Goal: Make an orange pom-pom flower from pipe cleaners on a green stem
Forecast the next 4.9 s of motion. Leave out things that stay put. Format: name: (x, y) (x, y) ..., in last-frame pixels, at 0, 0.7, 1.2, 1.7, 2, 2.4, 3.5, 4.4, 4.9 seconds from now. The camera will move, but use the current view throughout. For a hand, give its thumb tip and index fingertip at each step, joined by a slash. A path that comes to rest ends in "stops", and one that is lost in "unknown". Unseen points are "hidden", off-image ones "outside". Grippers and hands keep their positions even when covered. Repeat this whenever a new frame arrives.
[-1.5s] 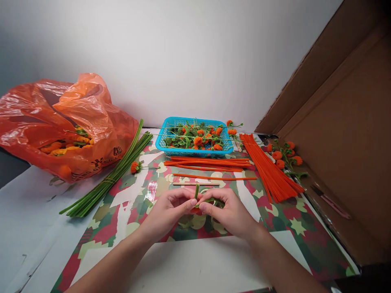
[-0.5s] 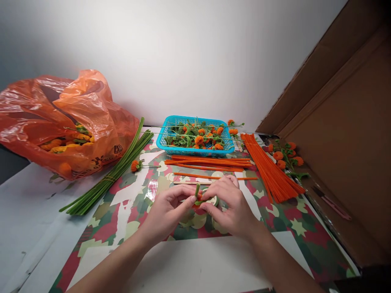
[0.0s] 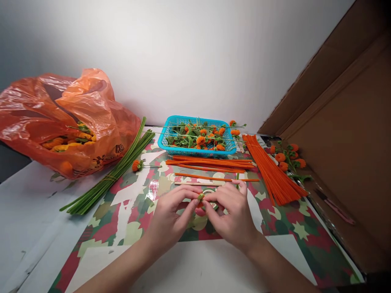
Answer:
orange pom-pom flower with green pipe cleaner stem: (200, 200) (198, 197) (200, 201) (199, 201) (199, 203) (199, 203) (196, 193) (194, 195) (194, 196)
left hand: (196, 200)/(202, 203) (196, 195)/(200, 201) (199, 197)/(201, 203) (198, 197)/(200, 201) (198, 197)/(202, 202) (199, 197)/(204, 202) (196, 197)/(187, 199) (192, 189)/(195, 188) (191, 189)/(194, 192)
right hand: (206, 199)/(205, 206) (202, 202)/(199, 209) (203, 201)/(199, 210) (201, 204)/(203, 214) (203, 202)/(202, 207) (204, 200)/(202, 205) (199, 200)/(198, 195) (200, 202)/(194, 197) (199, 202)/(193, 198)

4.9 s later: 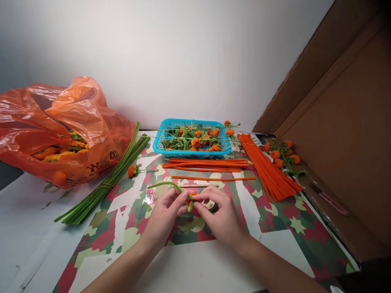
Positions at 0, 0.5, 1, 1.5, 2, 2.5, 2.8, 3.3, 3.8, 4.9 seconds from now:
orange pom-pom flower with green pipe cleaner stem: (191, 198) (191, 198) (192, 198) (193, 199) (196, 203) (197, 202) (199, 205) (198, 206) (197, 203) (197, 202)
left hand: (188, 191)/(191, 194) (187, 190)/(185, 202) (198, 200)/(195, 195) (195, 198)/(194, 197) (197, 201)/(199, 199) (198, 205)/(196, 207) (200, 205)/(199, 209) (197, 202)/(195, 208) (197, 200)/(198, 203) (196, 203)/(199, 205)
right hand: (196, 204)/(189, 201) (197, 204)/(189, 200) (198, 201)/(191, 191) (194, 202)/(191, 195) (193, 206)/(198, 199) (196, 202)/(202, 203) (198, 201)/(202, 205) (198, 206)/(201, 211) (198, 200)/(204, 202) (195, 203)/(201, 203)

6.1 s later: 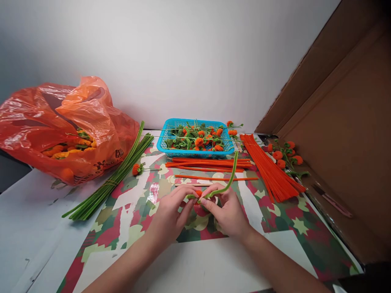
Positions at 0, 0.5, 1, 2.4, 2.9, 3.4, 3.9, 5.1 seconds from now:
left hand: (192, 198)/(198, 200) (200, 202)/(201, 205) (199, 200)/(200, 204) (200, 207)/(201, 205) (198, 204)/(202, 204) (198, 202)/(201, 200) (190, 192)/(196, 194) (193, 204)/(195, 208)
right hand: (201, 200)/(202, 199) (203, 196)/(204, 199) (203, 196)/(204, 197) (202, 210)/(193, 212) (203, 207)/(195, 208) (204, 204)/(199, 207) (205, 200)/(201, 202) (203, 198)/(202, 201)

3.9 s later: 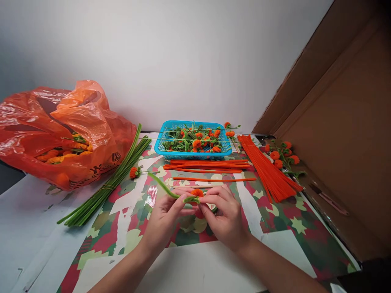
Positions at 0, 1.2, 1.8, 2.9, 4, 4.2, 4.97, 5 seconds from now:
orange pom-pom flower with green pipe cleaner stem: (195, 196) (194, 198) (193, 200) (191, 194) (198, 201) (197, 200) (197, 213) (197, 213)
left hand: (188, 195)/(195, 196) (191, 207)/(194, 210) (191, 208)/(189, 216) (195, 196)/(188, 203) (195, 205)/(198, 197) (194, 203)/(199, 193) (198, 209)/(194, 213) (198, 210)/(194, 214)
right hand: (204, 202)/(199, 205) (201, 200)/(200, 203) (198, 197)/(196, 206) (201, 199)/(195, 202) (201, 197)/(200, 198) (201, 197)/(198, 195) (200, 213)/(200, 212) (199, 213)/(200, 212)

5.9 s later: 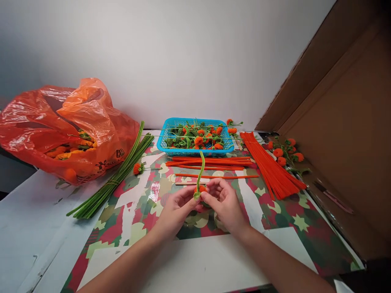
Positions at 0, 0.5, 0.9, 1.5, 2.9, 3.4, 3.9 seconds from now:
orange pom-pom flower with green pipe cleaner stem: (200, 191) (200, 194) (200, 195) (198, 197) (196, 201) (196, 196) (197, 194)
left hand: (205, 195)/(207, 188) (203, 200)/(201, 192) (202, 199)/(199, 192) (198, 196)/(201, 197) (203, 203)/(200, 205) (200, 198)/(201, 201) (197, 196)/(199, 197)
right hand: (203, 190)/(206, 187) (204, 191)/(202, 193) (203, 197)/(203, 204) (203, 200)/(203, 206) (201, 203)/(200, 211) (197, 201)/(200, 208) (201, 199)/(198, 205)

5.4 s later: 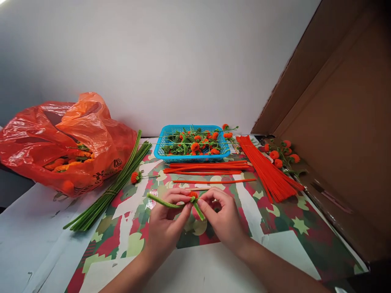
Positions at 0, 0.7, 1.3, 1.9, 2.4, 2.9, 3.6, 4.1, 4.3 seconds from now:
orange pom-pom flower with green pipe cleaner stem: (193, 199) (193, 198) (193, 198) (191, 213) (192, 196) (194, 196) (193, 204) (201, 206) (202, 206)
left hand: (192, 203)/(191, 203) (191, 203)/(192, 207) (192, 201)/(191, 211) (197, 203)/(187, 215) (190, 203)/(192, 212) (193, 192)/(189, 206) (193, 195)/(190, 190) (201, 203)/(203, 197) (200, 202)/(201, 200)
right hand: (199, 199)/(199, 207) (202, 201)/(199, 208) (199, 199)/(199, 200) (201, 205)/(196, 210) (201, 196)/(198, 203) (202, 194)/(196, 194) (198, 208)/(194, 202) (199, 194)/(196, 199) (202, 192)/(199, 190)

